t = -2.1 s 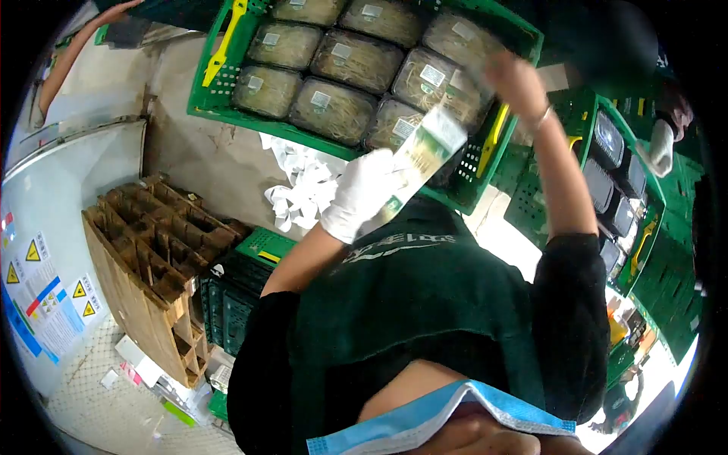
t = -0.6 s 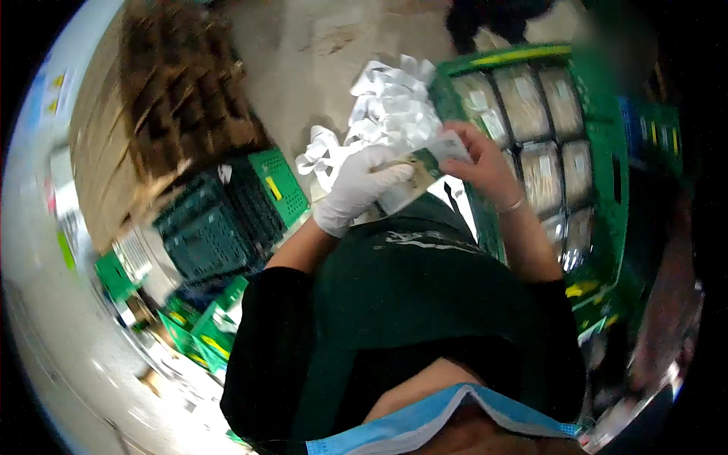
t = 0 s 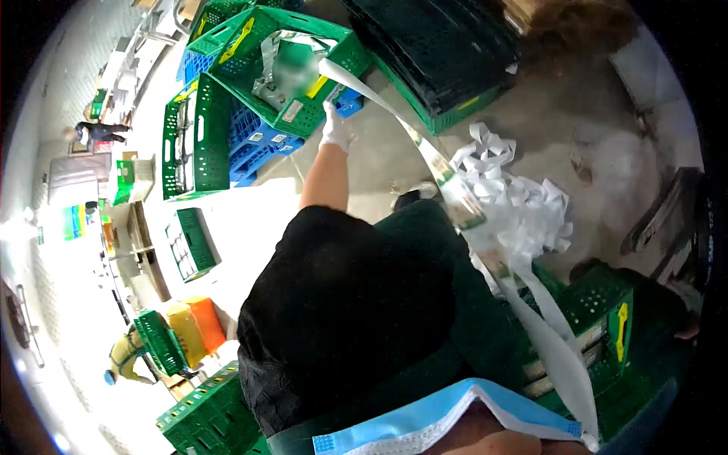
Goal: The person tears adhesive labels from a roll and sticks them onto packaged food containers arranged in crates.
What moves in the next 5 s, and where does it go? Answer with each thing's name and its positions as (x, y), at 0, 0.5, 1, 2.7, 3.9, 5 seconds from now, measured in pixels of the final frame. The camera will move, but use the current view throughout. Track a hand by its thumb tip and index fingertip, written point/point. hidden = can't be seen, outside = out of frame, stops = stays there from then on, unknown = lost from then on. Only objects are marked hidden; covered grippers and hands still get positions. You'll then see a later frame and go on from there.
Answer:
long strip of labels on white backing: (455, 193) (505, 191) (565, 97) (569, 351) (629, 332) (605, 354)
left hand: (326, 101)/(345, 115) (456, 36)/(455, 17) (406, 101)/(412, 101) (597, 278)/(598, 274) (628, 339)/(626, 338) (604, 354)/(606, 351)
right hand: (565, 331)/(570, 328) (527, 268)/(535, 269) (523, 275)/(530, 278) (567, 369)/(569, 369) (621, 361)/(616, 355) (601, 363)/(603, 363)

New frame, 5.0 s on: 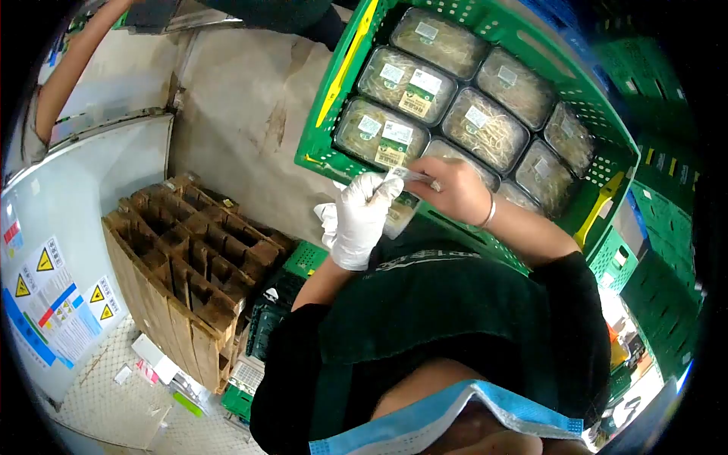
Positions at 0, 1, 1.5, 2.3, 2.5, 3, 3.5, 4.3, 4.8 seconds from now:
long strip of labels on white backing: (396, 205) (482, 208) (402, 217) (444, 212) (424, 221) (456, 253) (404, 238) (465, 245) (499, 268)
green and white label: (407, 176) (454, 50) stops
green and white label: hidden (499, 163) (526, 96) stops
green and white label: hidden hidden hidden (467, 170) (494, 138) stops
green and white label: hidden hidden hidden hidden hidden (461, 233) (466, 185) (474, 183) (474, 183)
left hand: (397, 188)/(392, 189) (481, 200)/(469, 204) (400, 217)/(400, 192) (436, 212)/(432, 207) (413, 221)/(414, 215) (458, 241)/(461, 230) (388, 254)/(390, 244) (452, 249)/(454, 239) (489, 259)/(498, 243)
right hand: (415, 184)/(410, 174) (525, 157)/(524, 147) (520, 99)/(529, 80) (488, 167)/(491, 157) (502, 136)/(508, 121) (473, 245)/(469, 235) (477, 184)/(485, 160) (538, 220)/(542, 210) (525, 270)/(530, 260)

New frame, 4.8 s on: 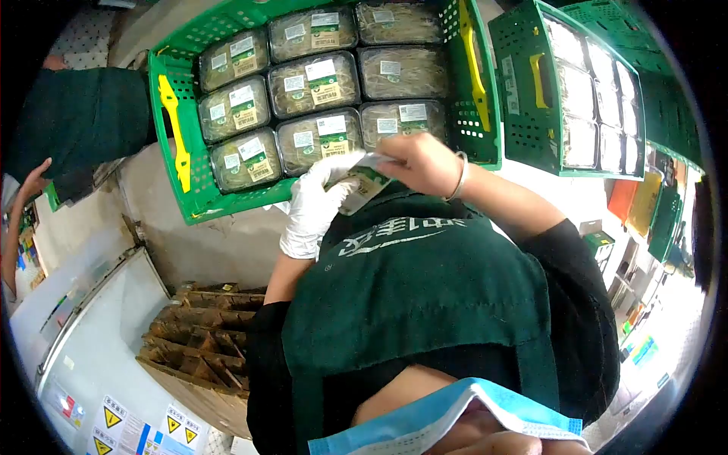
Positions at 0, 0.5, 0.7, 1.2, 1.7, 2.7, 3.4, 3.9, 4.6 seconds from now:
long strip of labels on white backing: (362, 185) (327, 173) (339, 166) (374, 158) (356, 209) (576, 225) (611, 191) (620, 188) (645, 189)
green and white label: (375, 165) (419, 73) (419, 65) (419, 65) (419, 65) hidden hidden hidden hidden
green and white label: hidden hidden hidden (384, 108) (412, 22) hidden hidden hidden hidden
green and white label: hidden hidden hidden hidden hidden hidden (619, 173) (596, 102) (596, 102)
green and white label: hidden hidden hidden hidden hidden hidden hidden (628, 162) (656, 183)
left hand: (350, 186)/(352, 165) (314, 186)/(315, 181) (320, 183)/(320, 170) (364, 159)/(358, 165) (355, 229)/(353, 222) (571, 241)/(572, 238) (610, 186)/(605, 186) (621, 182)/(617, 168) (645, 178)/(644, 169)
right hand: (382, 166)/(380, 152) (426, 67)/(417, 52) (415, 77)/(415, 56) (401, 84)/(401, 73) (395, 31)/(393, 9) (589, 147)/(593, 131) (623, 161)/(622, 156) (627, 173)/(622, 154) (652, 187)/(650, 181)

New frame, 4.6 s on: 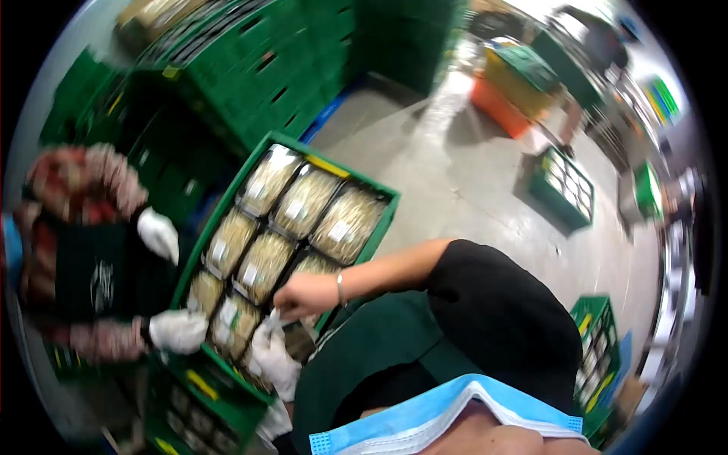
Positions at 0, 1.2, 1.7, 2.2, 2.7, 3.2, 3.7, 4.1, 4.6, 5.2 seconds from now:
long strip of labels on white backing: (290, 336) (274, 347) (291, 327) (304, 306) (308, 324) (338, 352) (358, 334) (376, 253) (375, 242) (354, 228)
green and white label: (276, 318) (185, 306) hidden hidden hidden hidden hidden hidden hidden hidden
green and white label: hidden (265, 337) (230, 233) (232, 235) (232, 235) (232, 235) hidden hidden hidden hidden
green and white label: hidden hidden hidden (288, 286) (265, 260) stops
green and white label: hidden hidden hidden hidden (292, 306) (292, 268) (309, 280) stops
green and white label: hidden hidden hidden hidden hidden hidden (345, 319) (346, 193) hidden hidden
green and white label: hidden hidden hidden hidden hidden hidden hidden hidden (349, 219) (336, 208)
left hand: (277, 328)/(272, 317) (267, 347)/(263, 343) (294, 340)/(287, 335) (298, 310)/(292, 311) (315, 340)/(300, 335) (346, 369)/(344, 366) (359, 339)/(347, 334) (382, 266)/(376, 269) (384, 251)/(377, 255) (363, 241)/(335, 244)
right hand: (286, 323)/(288, 312) (270, 338)/(262, 331) (230, 233)/(217, 219) (272, 270)/(265, 268) (287, 293)/(273, 284) (295, 269)/(286, 261) (356, 312)/(345, 310) (341, 186)/(334, 180) (362, 216)/(351, 220) (334, 195)/(331, 192)

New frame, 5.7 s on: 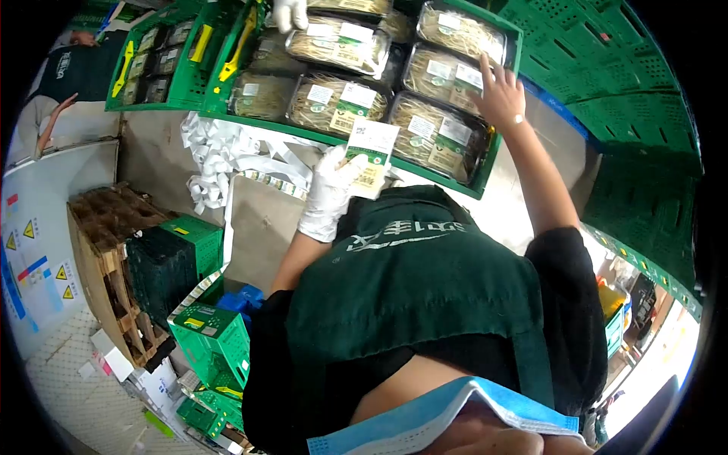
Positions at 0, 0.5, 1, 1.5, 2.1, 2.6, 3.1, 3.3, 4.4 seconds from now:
long strip of labels on white backing: (367, 159) (294, 131) (288, 177) (267, 155) (193, 147) (205, 146) (206, 130) (206, 129) (230, 106)
green and white label: hidden (467, 99) (475, 34) (394, 12) hidden hidden hidden hidden hidden
green and white label: hidden hidden hidden (283, 136) (267, 98) stops
green and white label: hidden hidden hidden hidden hidden (226, 135) (285, 47) stops
left hand: (366, 158)/(369, 151) (281, 122)/(297, 111) (280, 176)/(279, 163) (262, 142)/(263, 132) (183, 157)/(188, 151) (183, 143)/(184, 129) (200, 140)/(203, 137) (197, 135)/(202, 131) (224, 121)/(228, 110)
right hand: (467, 93)/(476, 63) (484, 101)/(485, 92) (472, 37)/(483, 15) (275, 138)/(271, 126) (264, 109)/(260, 79) (208, 136)/(212, 128) (273, 46)/(278, 30) (275, 48)/(280, 24) (241, 68)/(249, 61)

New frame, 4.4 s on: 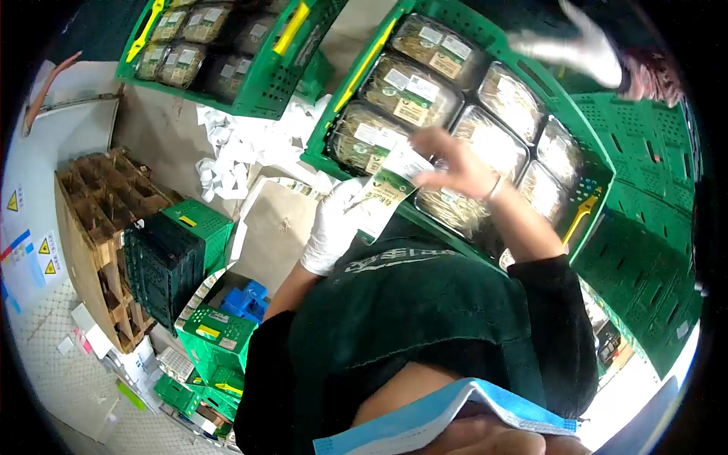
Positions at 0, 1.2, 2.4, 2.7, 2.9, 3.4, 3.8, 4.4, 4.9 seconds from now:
long strip of labels on white backing: (384, 193) (467, 236) (398, 237) (455, 268) (490, 274) (478, 254) (496, 278) (485, 253) (506, 251)
green and white label: (404, 168) (527, 118) (527, 118) (527, 118) hidden hidden hidden hidden hidden
green and white label: hidden (474, 215) (497, 158) stops
green and white label: hidden hidden hidden (482, 245) (501, 257) (520, 250) (528, 252) stops
green and white label: hidden hidden hidden hidden hidden hidden (500, 262) (553, 210) (551, 207)
left hand: (368, 206)/(367, 185) (459, 227)/(457, 215) (387, 257)/(388, 248) (445, 260)/(444, 241) (487, 268)/(490, 258) (465, 258)/(467, 246) (491, 271)/(499, 255) (472, 255)/(474, 242) (493, 260)/(493, 251)
right hand: (425, 158)/(419, 136) (484, 225)/(488, 218) (481, 207)/(489, 192) (497, 263)/(497, 242) (509, 275)/(511, 267) (538, 251)/(540, 237) (518, 283)/(523, 274) (551, 222)/(565, 199) (562, 215)/(566, 208)

